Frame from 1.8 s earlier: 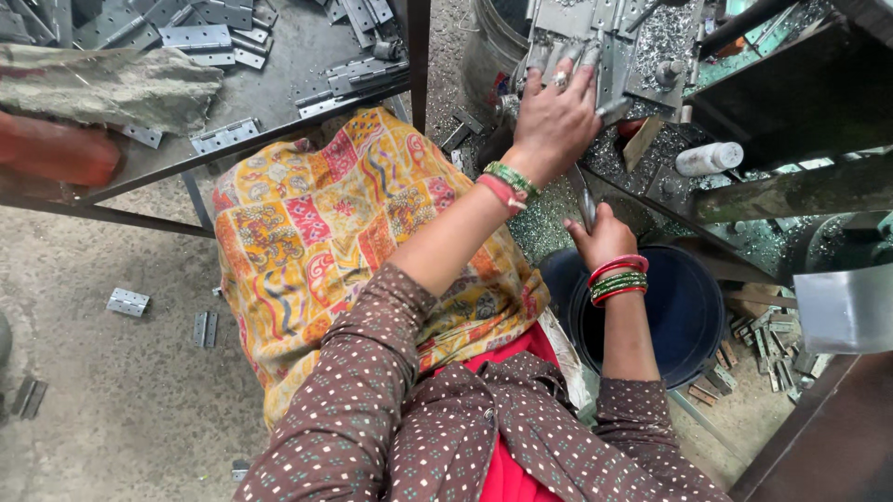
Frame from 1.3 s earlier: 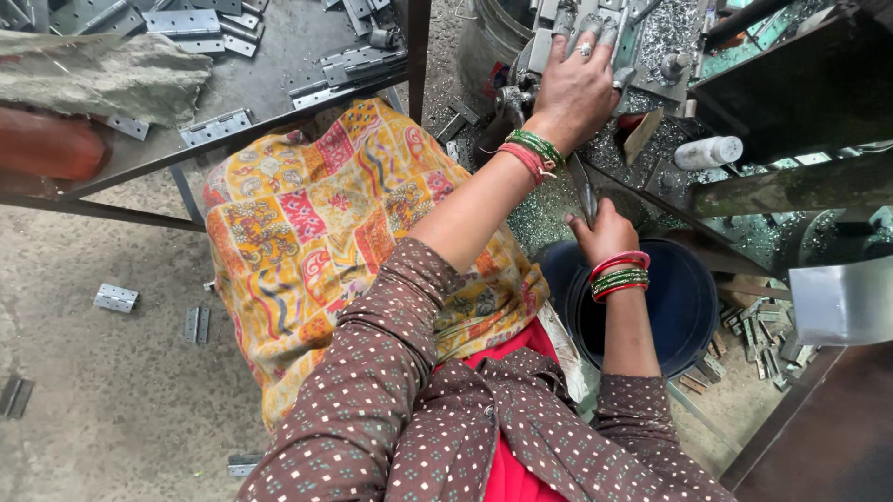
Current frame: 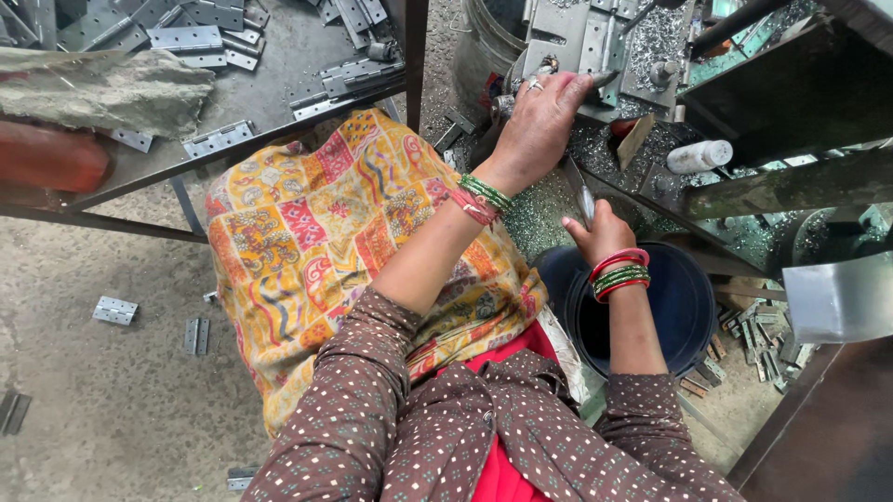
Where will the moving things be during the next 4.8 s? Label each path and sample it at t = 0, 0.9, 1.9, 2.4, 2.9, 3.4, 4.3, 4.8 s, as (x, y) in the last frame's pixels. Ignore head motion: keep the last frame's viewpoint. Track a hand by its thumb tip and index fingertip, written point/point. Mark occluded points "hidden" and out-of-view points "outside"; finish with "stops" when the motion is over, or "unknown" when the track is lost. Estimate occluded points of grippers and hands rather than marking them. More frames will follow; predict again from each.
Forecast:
metal drill press lever: (579, 185) (576, 189) (563, 199) (575, 188) (558, 202) (559, 195) (577, 186) (577, 186)
steel butt hinge: (603, 49) (608, 39) (606, 44) (604, 33) (599, 37) (616, 31) (632, 48) (596, 71)
left hand: (561, 111)/(593, 74) (591, 78)/(592, 54) (587, 86)/(588, 70) (588, 67)/(586, 58) (588, 71)/(587, 60) (595, 52)/(593, 52) (619, 84)/(624, 65) (584, 102)/(572, 75)
right hand: (564, 221)/(596, 220) (562, 223)/(594, 221) (554, 228)/(576, 229) (560, 228)/(589, 227) (547, 233)/(572, 230) (546, 231)/(565, 228) (590, 204)/(618, 192) (588, 206)/(610, 195)

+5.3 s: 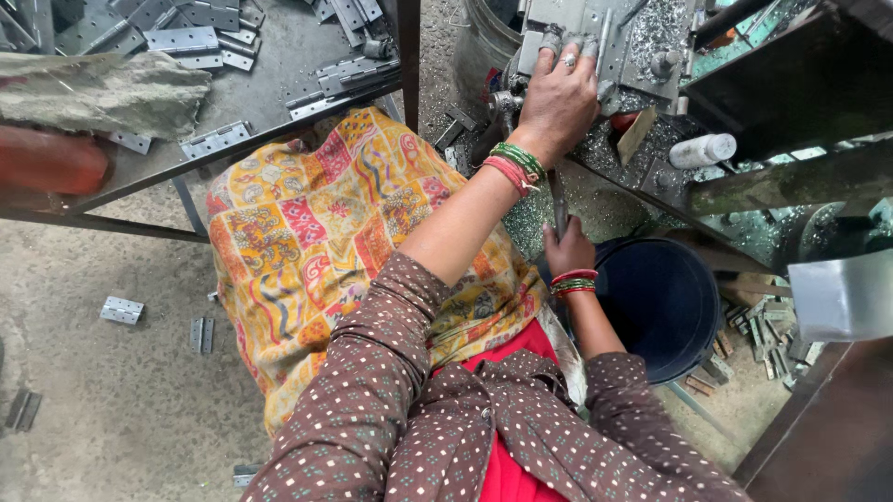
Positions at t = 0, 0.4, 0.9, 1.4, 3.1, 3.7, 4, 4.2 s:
metal drill press lever: (557, 192) (578, 190) (563, 189) (567, 190) (573, 178) (574, 186) stops
steel butt hinge: (601, 45) (610, 35) (608, 30) (614, 22) hidden hidden hidden hidden
steel butt hinge: hidden hidden hidden hidden hidden (467, 38) (582, 57) (586, 66)
left hand: (590, 89)/(584, 70) (595, 81)/(592, 65) (594, 83)/(591, 67) (601, 60)/(599, 42) (343, 54)/(345, 59) (469, 41)/outside (572, 111)/(565, 70) (579, 119)/(576, 85)
right hand: (551, 222)/(571, 218) (558, 226)/(586, 224) (552, 225)/(574, 221) (555, 223)/(573, 224) (566, 220)/(587, 224) stops

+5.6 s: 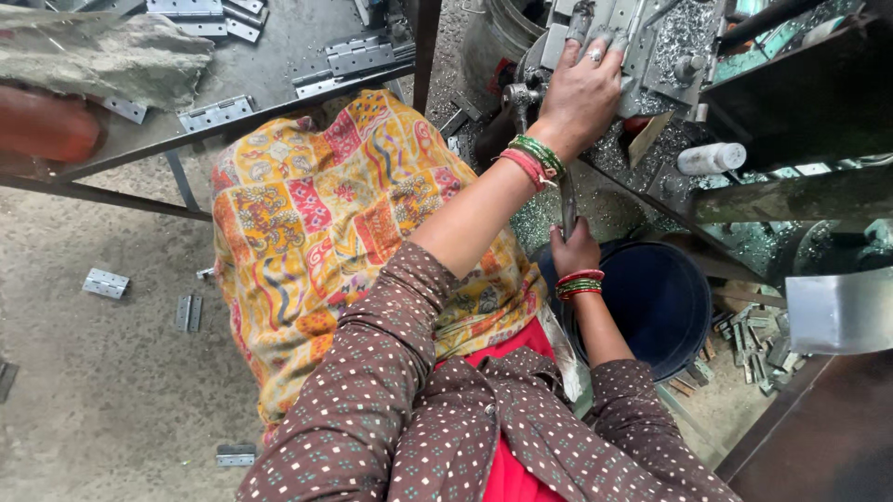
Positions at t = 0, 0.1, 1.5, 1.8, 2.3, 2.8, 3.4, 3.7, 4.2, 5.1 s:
metal drill press lever: (568, 195) (567, 194) (585, 185) (595, 190) (590, 188) (589, 184) (581, 191) (575, 191) (565, 195) (564, 194)
steel butt hinge: (628, 39) (626, 37) (631, 25) (621, 99) (632, 40) (604, 45) (625, 44) stops
left hand: (610, 84)/(611, 57) (610, 87)/(612, 63) (615, 70)/(615, 57) (601, 144)/(614, 116) (639, 37)/(628, 37) (576, 57)/(567, 38) (607, 90)/(603, 71) (609, 89)/(607, 65) stops
right hand: (550, 226)/(568, 227) (553, 227)/(575, 227) (569, 219)/(596, 220) (574, 218)/(604, 212) (574, 219)/(603, 207) (571, 220)/(600, 212) (563, 220)/(587, 220) (560, 220)/(575, 216) (556, 221)/(569, 221) (549, 228)/(568, 225)

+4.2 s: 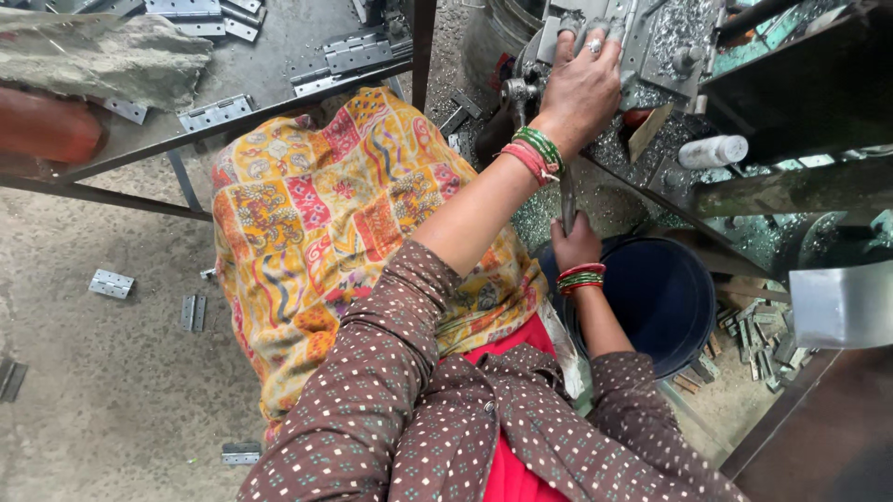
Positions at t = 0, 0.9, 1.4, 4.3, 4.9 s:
metal drill press lever: (567, 191) (565, 190) (568, 194) (585, 171) (578, 176)
steel butt hinge: hidden hidden hidden (363, 22) (583, 27)
left hand: (609, 80)/(606, 59) (606, 82)/(608, 57) (614, 62)/(610, 46) (334, 15)/outside (551, 42)/(553, 2)
right hand: (557, 218)/(570, 217) (550, 224)/(569, 222) (555, 219)/(574, 221) (566, 204)/(587, 213) (562, 207)/(591, 214)

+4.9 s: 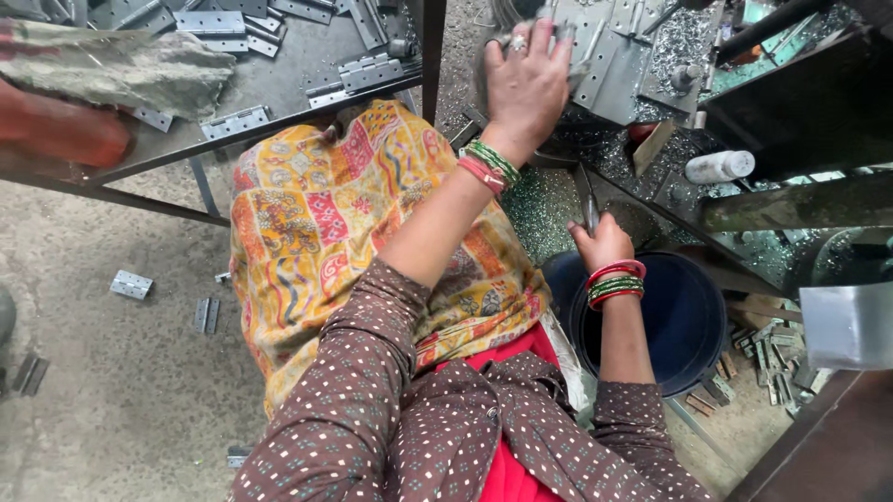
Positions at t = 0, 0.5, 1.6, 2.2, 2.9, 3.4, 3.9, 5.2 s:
steel butt hinge: (592, 50) (635, 47) (637, 37) (638, 44) (644, 43) (636, 38) (643, 11) (618, 53)
left hand: (560, 64)/(563, 27) (615, 102)/(611, 84) (627, 93)/(615, 80) (623, 92)/(616, 76) (624, 80)/(621, 63) (621, 78)/(617, 64) (618, 69)/(615, 64) (637, 77)/(636, 60)

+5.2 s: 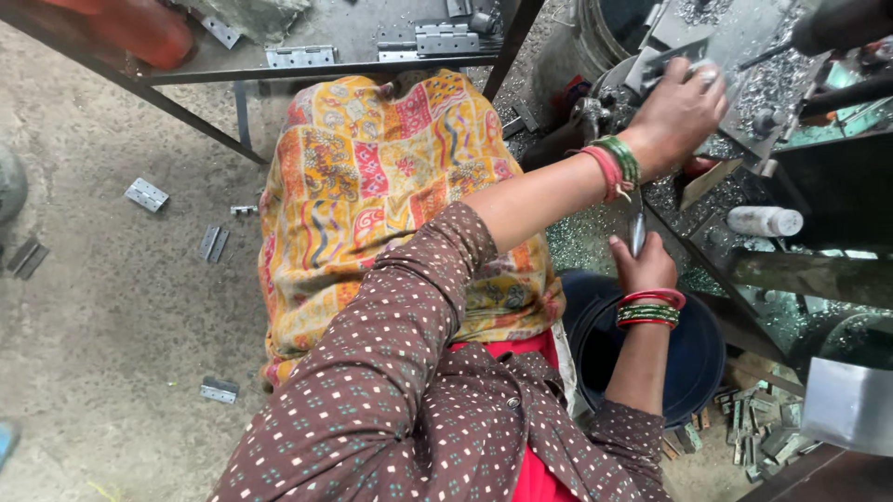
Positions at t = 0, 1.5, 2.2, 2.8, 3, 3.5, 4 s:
steel butt hinge: (712, 72) (740, 50) (754, 32) (731, 60) (729, 66) (746, 42) (771, 26)
left hand: (725, 100)/(728, 83) (699, 110)/(696, 100) (721, 87)/(714, 77) (702, 90)/(697, 83) (701, 86)/(696, 82) (716, 89)/(711, 78) (727, 74)/(722, 68)
right hand: (612, 238)/(641, 251) (617, 246)/(647, 254) (616, 242)/(641, 256) (622, 232)/(648, 239) (621, 235)/(647, 244) (603, 241)/(634, 239) (600, 243)/(620, 245)

